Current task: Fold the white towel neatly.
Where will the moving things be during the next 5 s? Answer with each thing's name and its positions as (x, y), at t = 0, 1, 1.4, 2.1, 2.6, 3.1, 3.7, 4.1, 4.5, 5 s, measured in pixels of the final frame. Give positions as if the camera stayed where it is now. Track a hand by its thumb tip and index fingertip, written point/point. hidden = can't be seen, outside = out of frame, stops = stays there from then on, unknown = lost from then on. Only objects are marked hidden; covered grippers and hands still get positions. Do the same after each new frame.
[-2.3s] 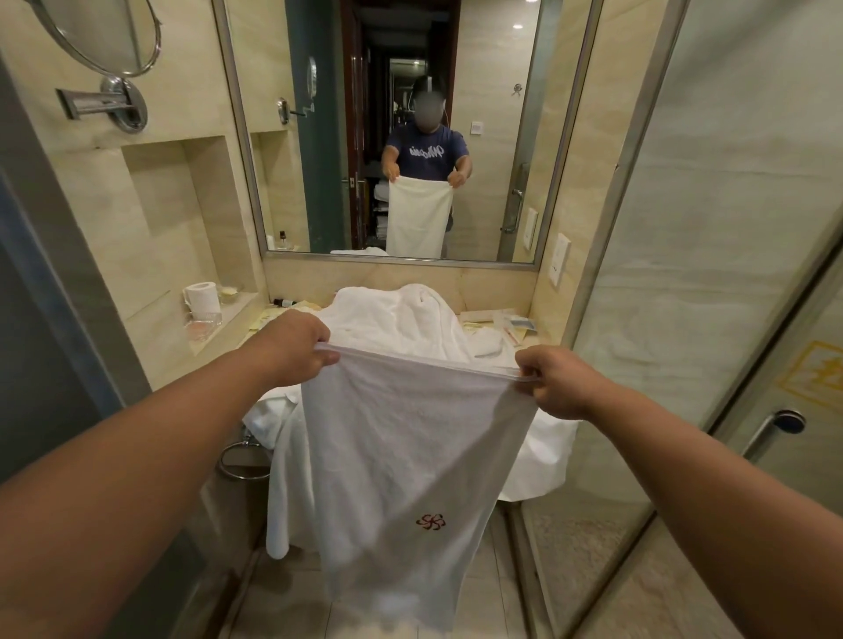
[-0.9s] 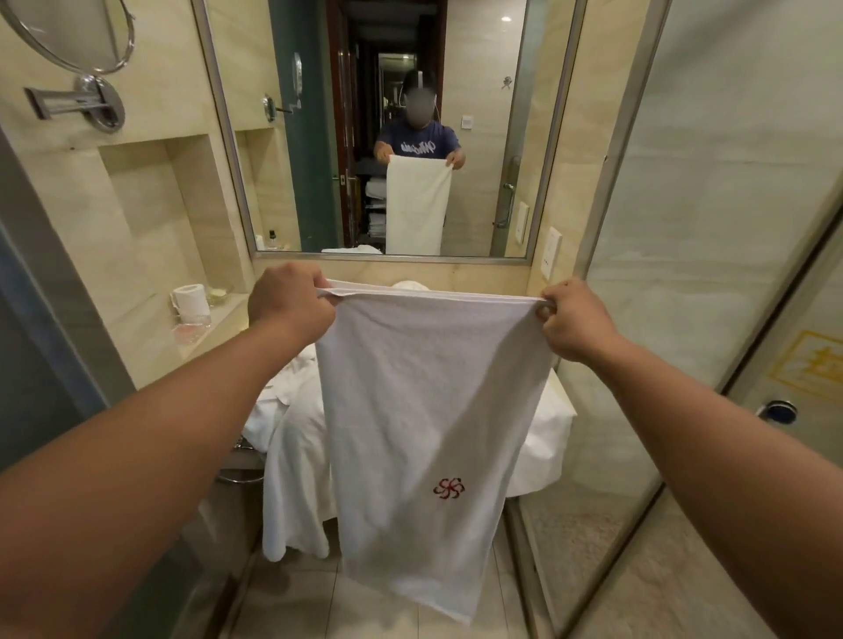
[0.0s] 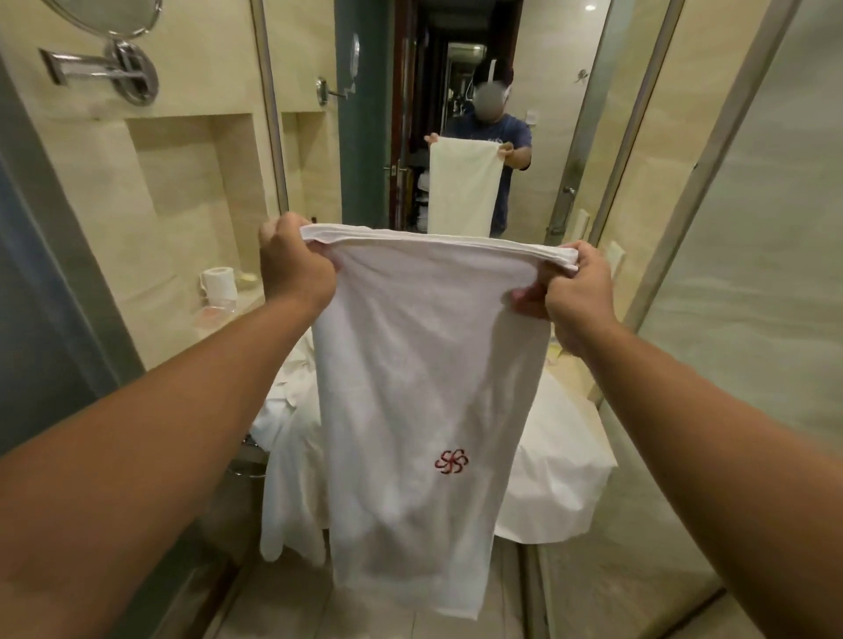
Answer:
white towel with red flower logo: (421, 402) (410, 285) (414, 259) (390, 313) (380, 341) (377, 391) (379, 394) (388, 382) (393, 393) (391, 383)
left hand: (317, 251)/(308, 236) (376, 192)/(376, 179) (383, 170)/(382, 160) (343, 245)/(348, 237) (318, 285)/(324, 276) (288, 372)/(278, 378) (317, 354)/(315, 352) (345, 320)/(338, 324) (351, 329)/(337, 335) (357, 359)/(339, 367)
right hand: (549, 288)/(545, 263) (491, 197)/(482, 194) (483, 179)/(477, 174) (460, 251)/(455, 251) (462, 299)/(456, 303) (459, 384)/(454, 398) (453, 373)/(453, 386) (460, 348)/(459, 362) (456, 356)/(461, 368) (446, 369)/(471, 380)

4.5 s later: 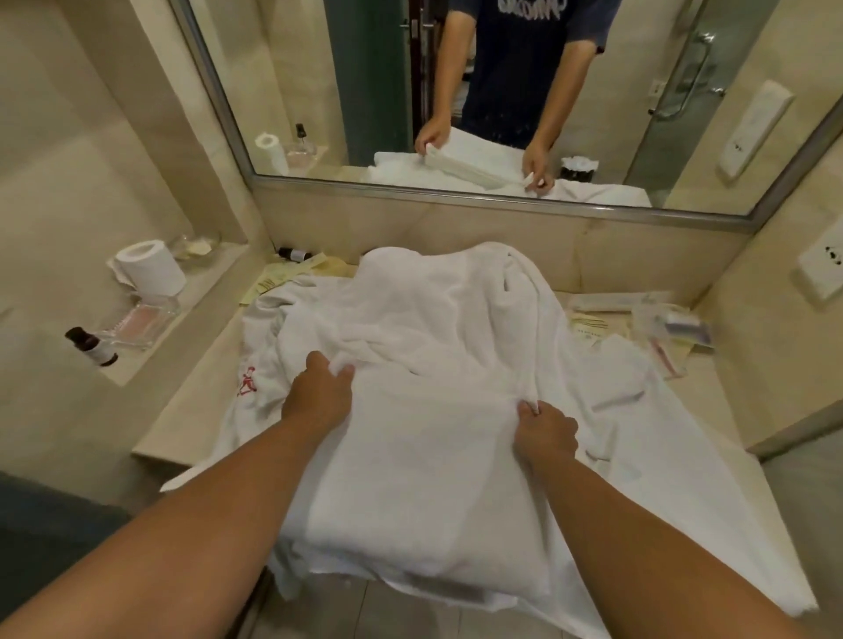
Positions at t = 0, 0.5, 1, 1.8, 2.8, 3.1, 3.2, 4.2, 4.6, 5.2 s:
white towel with red flower logo: (424, 474) (419, 468) (415, 505) (458, 161) (318, 584) (316, 633) (319, 628) (387, 443) (386, 429) (385, 437)
left hand: (348, 365)/(327, 371) (355, 449)/(331, 445) (347, 405)/(362, 431) (221, 9)/(259, 13) (195, 611)/(202, 627) outside outside/(197, 629) (296, 369)/(291, 390) (288, 350)/(319, 353) (293, 340)/(307, 347)
right hand: (528, 399)/(534, 407) (513, 431)/(554, 438) (507, 536)/(498, 557) (749, 80)/(695, 96) outside outside outside (507, 409)/(508, 411) (481, 391)/(477, 378) (481, 393)/(478, 383)

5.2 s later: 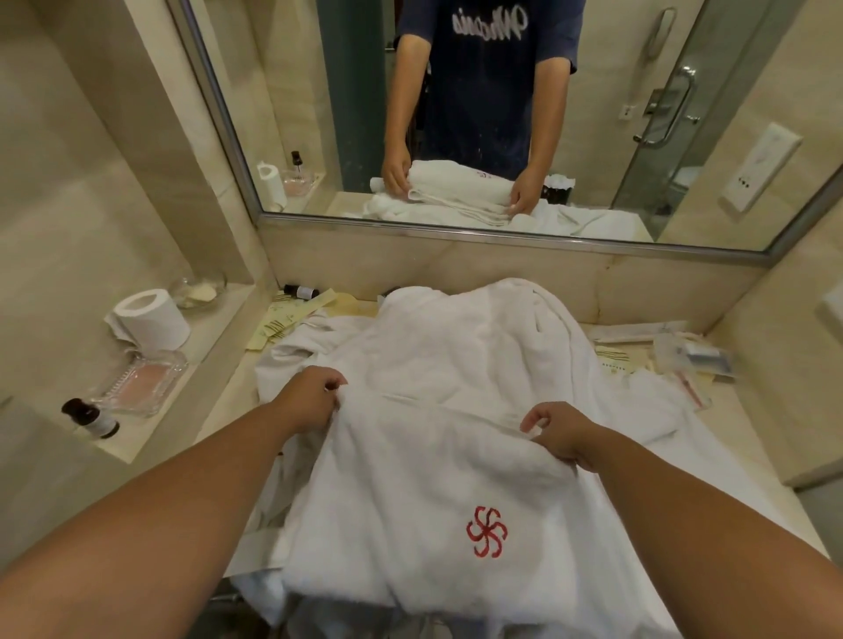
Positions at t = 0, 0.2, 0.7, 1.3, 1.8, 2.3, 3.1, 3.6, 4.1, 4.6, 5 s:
white towel with red flower logo: (435, 501) (436, 499) (434, 506) (430, 511) (434, 512) (430, 514) (423, 489) (414, 489) (496, 491) (725, 613) outside
left hand: (325, 397)/(341, 405) (335, 378)/(346, 387) (349, 397)/(355, 399) (338, 410)/(354, 411) (401, 420)/(379, 406) (394, 426)/(370, 403) (391, 408)/(326, 402) (386, 495)/(398, 422) (492, 531)/(544, 443) outside/(750, 526) outside/(806, 541)
right hand: (530, 445)/(524, 433) (542, 439)/(532, 431) (561, 448)/(552, 438) (549, 436)/(525, 425) (513, 416)/(537, 418) (536, 487)/(519, 449) (496, 442)/(496, 391) (461, 469)/(440, 372) (599, 559)/(542, 448) outside outside

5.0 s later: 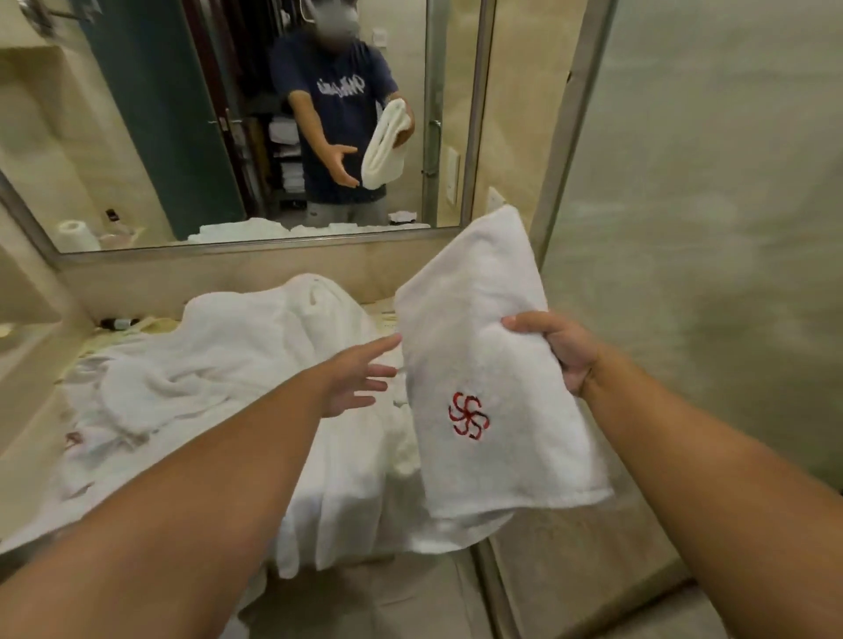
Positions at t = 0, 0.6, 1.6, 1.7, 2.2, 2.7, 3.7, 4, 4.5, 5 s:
white towel with red flower logo: (494, 375) (474, 381) (455, 409) (457, 405) (458, 389) stops
white towel with blue flower logo: (224, 353) (224, 353) (224, 353) (224, 353) (224, 353) (242, 341) (207, 325) (190, 315) (182, 315) (197, 368)
left hand: (416, 337)/(401, 353) (436, 365)/(417, 356) (437, 396)/(416, 369) (419, 405)/(405, 386) (284, 392)/(287, 402) (198, 373)/(183, 351) (141, 295)/(141, 305) (109, 253)/(94, 264) outside (42, 256)/(68, 283)
right hand: (502, 334)/(480, 324) (504, 339)/(508, 314) (465, 390)/(481, 366) (469, 398)/(484, 374) (383, 374)/(381, 383) (286, 338)/(314, 313) (222, 351)/(231, 342) (280, 295)/(275, 295) (344, 264)/(340, 253) (326, 264)/(327, 275)

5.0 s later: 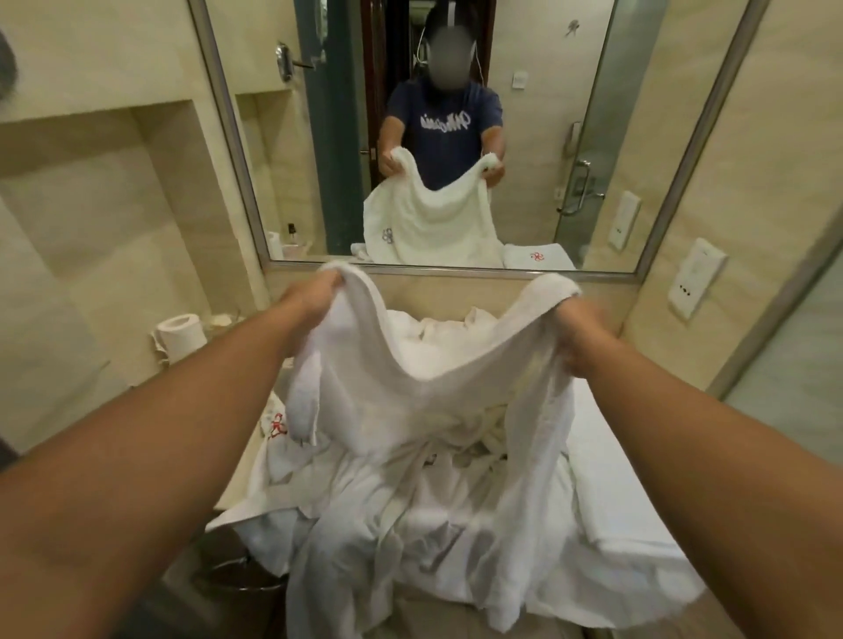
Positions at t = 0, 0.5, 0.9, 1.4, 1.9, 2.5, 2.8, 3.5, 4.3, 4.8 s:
white towel with blue flower logo: (428, 389) (478, 389) (479, 382) (425, 350) (438, 331) (449, 325) (452, 364) (449, 370) (461, 369) (463, 358)
left hand: (347, 272)/(349, 296) (466, 327)/(473, 310) (478, 283)/(475, 307) (403, 208)/(430, 230) (353, 175)/(381, 193) (395, 219)/(418, 237) (411, 297)/(426, 319) (392, 250)/(405, 264) (462, 308)/(454, 292) (391, 321)/(399, 307)
right hand: (564, 306)/(555, 316) (500, 336)/(502, 338) (500, 306)/(507, 311) (447, 375)/(452, 362) (489, 337)/(501, 341) (514, 269)/(532, 245) (551, 294)/(553, 294) (518, 313)/(495, 297) (473, 316)/(472, 262) (533, 276)/(535, 272)

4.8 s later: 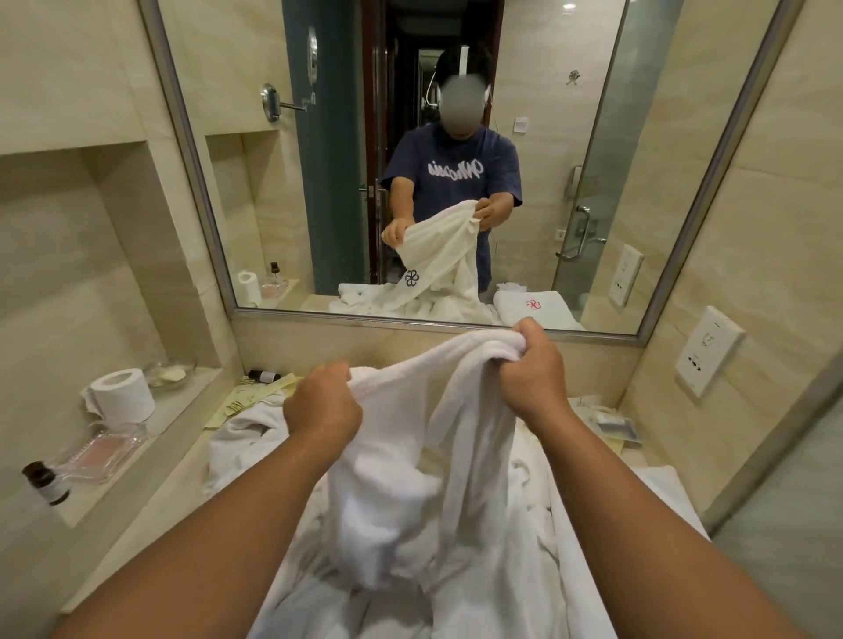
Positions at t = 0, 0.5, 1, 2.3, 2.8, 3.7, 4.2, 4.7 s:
white towel with blue flower logo: (421, 455) (431, 406) (441, 470) (437, 459) (435, 494) (451, 512) (443, 527) (448, 523)
left hand: (340, 402)/(352, 384) (241, 365)/(248, 361) (463, 430)/(449, 376) (413, 385)/(431, 396) (425, 418)/(428, 380) (473, 433)/(491, 376) (468, 417)/(472, 370) (484, 415)/(457, 370)
right hand: (510, 357)/(510, 353) (597, 336)/(600, 330) (501, 375)/(502, 367) (535, 404)/(522, 403) (495, 384)/(493, 391) (480, 364)/(470, 369) (472, 357)/(459, 367) (478, 353)/(481, 365)

